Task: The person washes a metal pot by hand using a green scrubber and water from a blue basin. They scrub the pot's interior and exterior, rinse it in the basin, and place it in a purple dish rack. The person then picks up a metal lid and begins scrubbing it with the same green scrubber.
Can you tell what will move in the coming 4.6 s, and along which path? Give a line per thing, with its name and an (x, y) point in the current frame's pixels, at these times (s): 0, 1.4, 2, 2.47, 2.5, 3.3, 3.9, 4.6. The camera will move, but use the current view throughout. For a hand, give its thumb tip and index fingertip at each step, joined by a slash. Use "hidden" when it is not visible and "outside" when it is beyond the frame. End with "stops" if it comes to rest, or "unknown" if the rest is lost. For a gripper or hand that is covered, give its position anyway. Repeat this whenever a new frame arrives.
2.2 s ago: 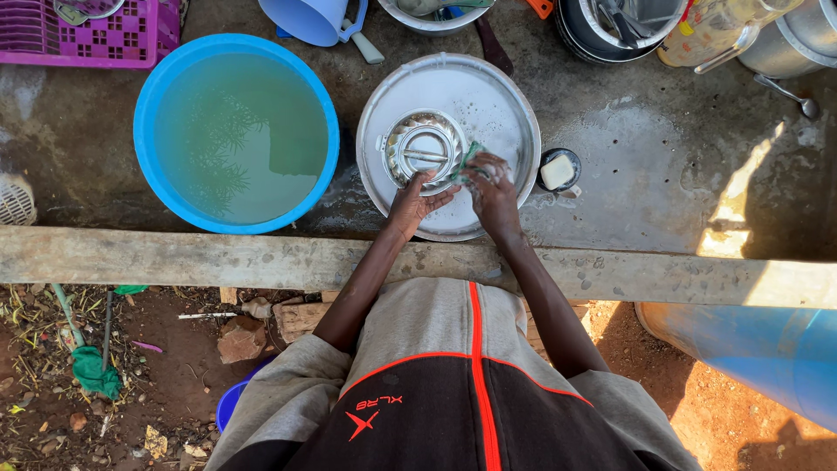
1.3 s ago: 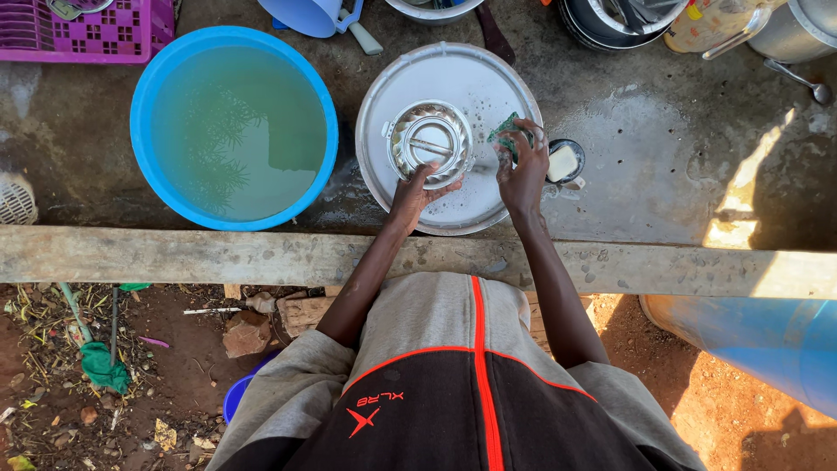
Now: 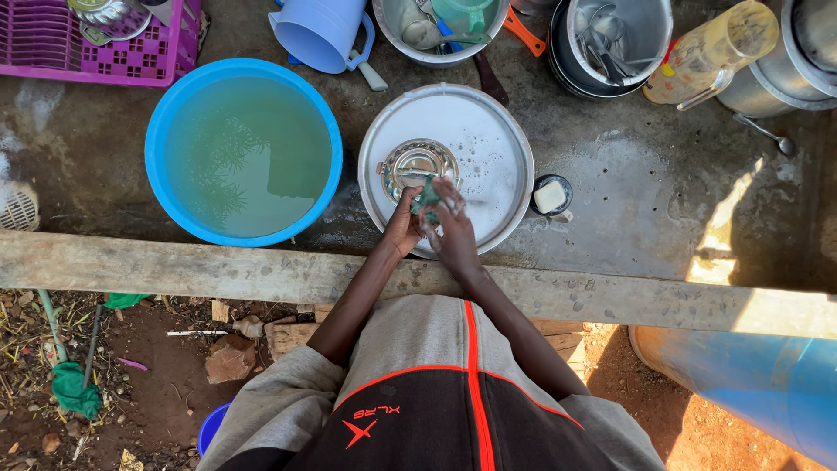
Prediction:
shiny round steel lid: (420, 173) (428, 184) (432, 196) (435, 204) (435, 205) (429, 203) (430, 198) (438, 198)
green scrubber: (428, 199) (454, 170) (459, 184) (458, 183) (460, 183) (435, 195) (444, 193) (465, 192)
left hand: (417, 186)/(433, 199) (426, 197)/(434, 198) (431, 209)/(418, 224) (444, 222)/(441, 214) (445, 221)/(440, 214) (441, 216)/(436, 210) (440, 214)/(436, 213) (437, 208)/(433, 208)
right hand: (427, 220)/(424, 207) (451, 178)/(459, 161) (460, 191)/(456, 177) (447, 181)/(450, 175) (448, 179)/(450, 173) (427, 193)/(434, 173) (440, 182)/(446, 172) (460, 182)/(462, 173)

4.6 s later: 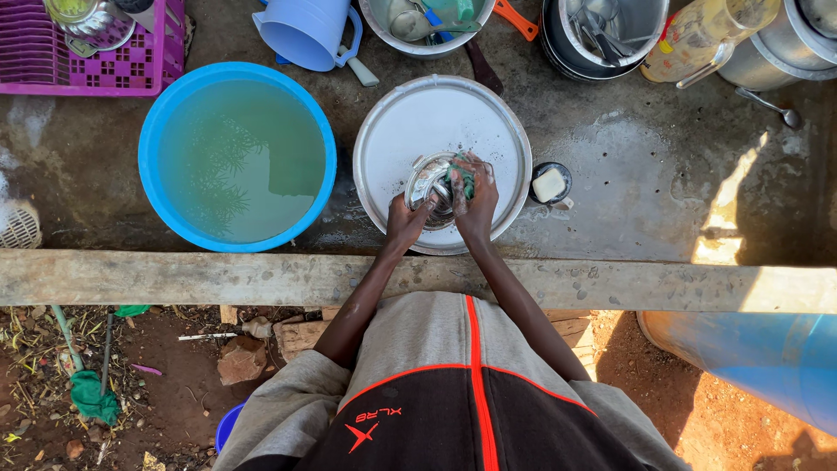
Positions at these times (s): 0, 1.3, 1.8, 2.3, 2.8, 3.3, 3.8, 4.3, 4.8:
shiny round steel lid: (435, 188) (435, 201) (434, 190) (433, 187) (437, 193) (421, 187) (449, 180) stops
green scrubber: (462, 182) (442, 172) (453, 173) (462, 177) (446, 166) (425, 182) (424, 194) (426, 201) (430, 205)
left hand: (435, 199)/(431, 199) (438, 200)/(435, 197) (431, 196)/(428, 193) (431, 195)/(431, 195) (438, 198)/(435, 188) (430, 201)/(433, 184) (411, 182)/(428, 183) (417, 183)/(427, 185) (417, 188)/(422, 186)
right hand: (456, 172)/(458, 162) (430, 169)/(437, 162) (442, 176)/(445, 160) (446, 176)/(444, 165) (437, 168)/(434, 152) (420, 188)/(417, 175) (422, 214)/(420, 202) (427, 213)/(422, 195) (421, 224)/(417, 206)

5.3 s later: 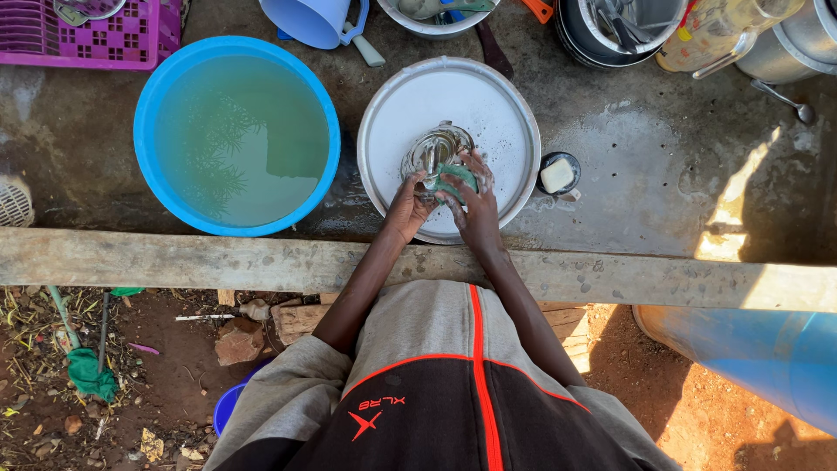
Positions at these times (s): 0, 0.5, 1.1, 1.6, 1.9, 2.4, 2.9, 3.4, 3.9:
green scrubber: (454, 181) (472, 160) (467, 158) (452, 173) (477, 157) (492, 162) (476, 174) (458, 164) (461, 188)
left hand: (413, 174)/(425, 174) (422, 175)/(423, 176) (421, 175)/(422, 170) (418, 173)/(419, 169) (422, 176)/(422, 176) (422, 170)/(427, 164) (424, 173)/(432, 169) (423, 173)/(434, 174) (430, 177)/(442, 176)
right hand: (438, 196)/(441, 177) (463, 170)/(467, 152) (460, 169)/(463, 149) (442, 192)/(450, 160) (476, 160)/(477, 137) (483, 155)/(488, 143) (463, 171)/(472, 154) (454, 171)/(462, 144) (457, 195)/(468, 170)

